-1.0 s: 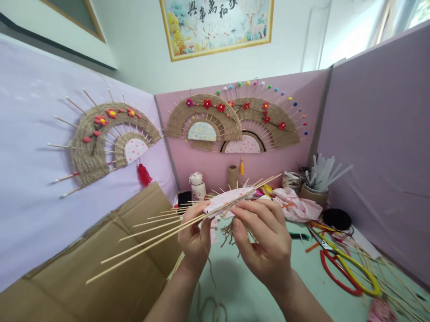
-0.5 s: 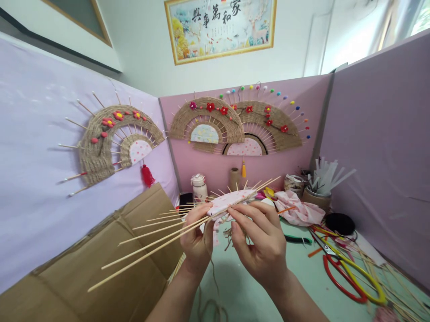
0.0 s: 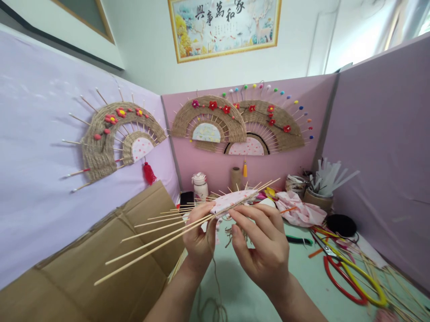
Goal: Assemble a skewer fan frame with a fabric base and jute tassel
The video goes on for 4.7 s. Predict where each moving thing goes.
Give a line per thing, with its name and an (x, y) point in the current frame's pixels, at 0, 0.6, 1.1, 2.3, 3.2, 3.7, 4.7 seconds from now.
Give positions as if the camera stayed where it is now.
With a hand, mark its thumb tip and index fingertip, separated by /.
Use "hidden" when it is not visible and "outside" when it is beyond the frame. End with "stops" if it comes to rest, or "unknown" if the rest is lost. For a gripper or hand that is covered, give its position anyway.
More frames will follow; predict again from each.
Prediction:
right hand: (238, 225)/(230, 213) (235, 230)/(227, 217) (246, 248)/(236, 242) (235, 223)/(227, 214) (228, 226)/(223, 213) (226, 230)/(220, 218) (236, 224)/(241, 208)

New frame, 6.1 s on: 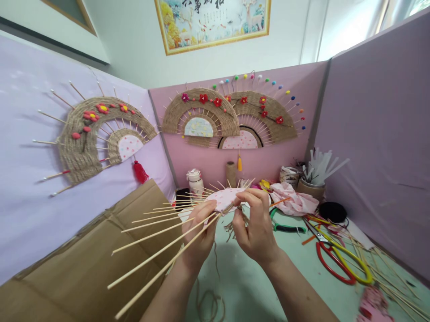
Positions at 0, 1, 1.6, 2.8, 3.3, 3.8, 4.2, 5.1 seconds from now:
skewer fan frame with pink fabric base and tassel: (224, 199) (223, 196) (221, 195) (220, 194) (217, 194) (222, 195) (228, 199) (234, 202)
left hand: (216, 215)/(217, 205) (211, 210)/(212, 202) (209, 209)/(208, 200) (207, 209)/(205, 200) (206, 211)/(204, 202) (205, 206)/(202, 198) (209, 210)/(208, 204) (219, 219)/(222, 210)
right hand: (240, 211)/(235, 196) (232, 221)/(228, 210) (230, 228)/(230, 218) (228, 231)/(227, 220) (223, 225)/(221, 212) (250, 191)/(261, 178) (246, 191)/(258, 178) (229, 208)/(240, 185)

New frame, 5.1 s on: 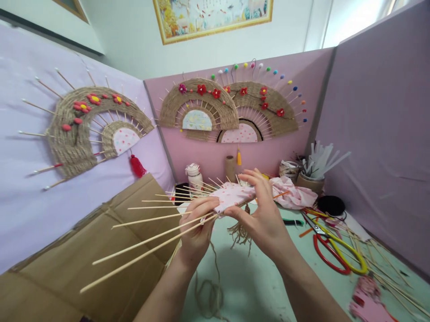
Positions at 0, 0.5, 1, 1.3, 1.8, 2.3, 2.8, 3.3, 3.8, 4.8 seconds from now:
skewer fan frame with pink fabric base and tassel: (232, 195) (232, 196) (217, 187) (216, 187) (223, 192) (220, 185) (209, 186) (204, 183) (206, 188) (214, 190)
length of jute twine: (210, 291) (209, 291) (208, 291) (207, 291) (211, 291) (210, 290) (206, 292) (203, 292) (195, 305) (209, 280)
left hand: (216, 213)/(219, 204) (219, 213)/(224, 203) (218, 212)/(208, 195) (212, 211)/(203, 198) (219, 216)/(203, 189) (220, 201)/(215, 187) (199, 190)/(206, 185) (202, 191)/(198, 184) (203, 192)/(206, 189) (202, 192)/(206, 191)
right hand: (226, 201)/(238, 178) (225, 212)/(243, 174) (260, 177)/(263, 193) (243, 186)/(241, 187) (239, 186)/(237, 182) (239, 182)/(239, 179) (240, 179)/(235, 186) (241, 203)/(243, 193) (185, 291)/(194, 257) (229, 257)/(228, 267)

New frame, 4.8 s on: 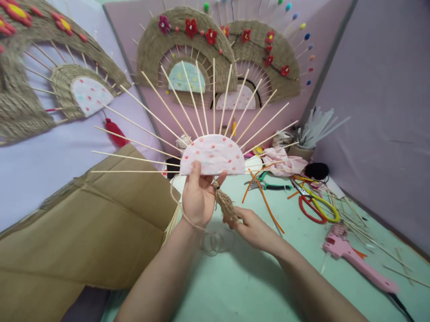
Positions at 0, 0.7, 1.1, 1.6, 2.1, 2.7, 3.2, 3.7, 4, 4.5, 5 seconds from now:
skewer fan frame with pink fabric base and tassel: (212, 156) (206, 158) (211, 165) (222, 167) (208, 162) (210, 159) (212, 162) (207, 162) (209, 163) (210, 163) (214, 163)
pink hot glue gun: (348, 253) (348, 253) (348, 253) (348, 253) (354, 246) (358, 241) (316, 180) (256, 177) (249, 184) (251, 187) (251, 188)
length of jute twine: (212, 240) (202, 250) (231, 230) (236, 225) (242, 227) (246, 224) (235, 230) (229, 226) stops
left hand: (199, 158)/(203, 157) (206, 160)/(199, 151) (215, 168)/(213, 159) (221, 173)/(220, 165) (217, 162)/(211, 154) (216, 159)/(210, 150) (216, 165)/(213, 155) (215, 165)/(212, 154) (215, 167)/(212, 155) stops
right hand: (226, 219)/(226, 227) (215, 283)/(204, 232) (295, 201)/(283, 217) (260, 211)/(254, 220) (314, 237)/(309, 222) (358, 245)/(351, 239) (318, 187)/(286, 191) (260, 187)/(239, 194) (254, 199)/(236, 195) (257, 208)/(239, 200) (255, 204)/(234, 193)

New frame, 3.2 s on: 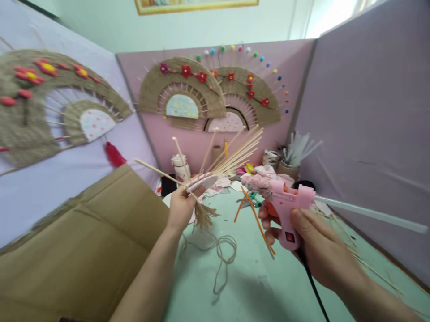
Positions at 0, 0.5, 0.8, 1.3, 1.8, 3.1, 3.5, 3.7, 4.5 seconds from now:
pink hot glue gun: (284, 201) (230, 198) (226, 204) (228, 207) (222, 208) (222, 207) (225, 207) (225, 206) (229, 203)
right hand: (288, 207)/(265, 211) (241, 207)/(225, 213) (237, 218)/(223, 215) (240, 227)/(226, 220) (235, 224)/(219, 213) (236, 223)/(223, 216) (237, 221)/(231, 229) (239, 222)/(232, 228) (240, 220)/(230, 215)

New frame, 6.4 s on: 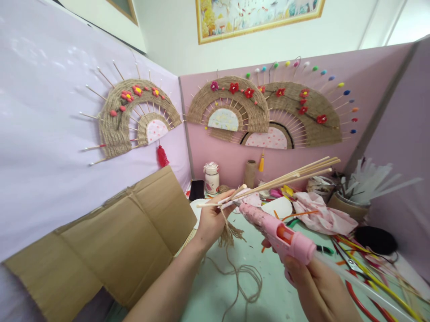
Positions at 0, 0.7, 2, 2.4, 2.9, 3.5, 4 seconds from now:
skewer fan frame with pink fabric base and tassel: (234, 197) (234, 197) (233, 196) (232, 197) (231, 196) (220, 189) (240, 198)
pink hot glue gun: (282, 235) (282, 235) (288, 227) (289, 224) (288, 220) (256, 237) (266, 228)
left hand: (239, 203)/(238, 192) (239, 202)/(237, 192) (238, 201)/(238, 190) (240, 203)/(237, 192) (238, 202)/(236, 191) (223, 193)/(220, 181) (235, 207)/(238, 194)
right hand: (285, 256)/(266, 246) (284, 254)/(269, 251) (289, 243)/(271, 226) (287, 238)/(272, 219) (289, 235)/(274, 233) (259, 239)/(260, 235) (247, 253)/(240, 231)

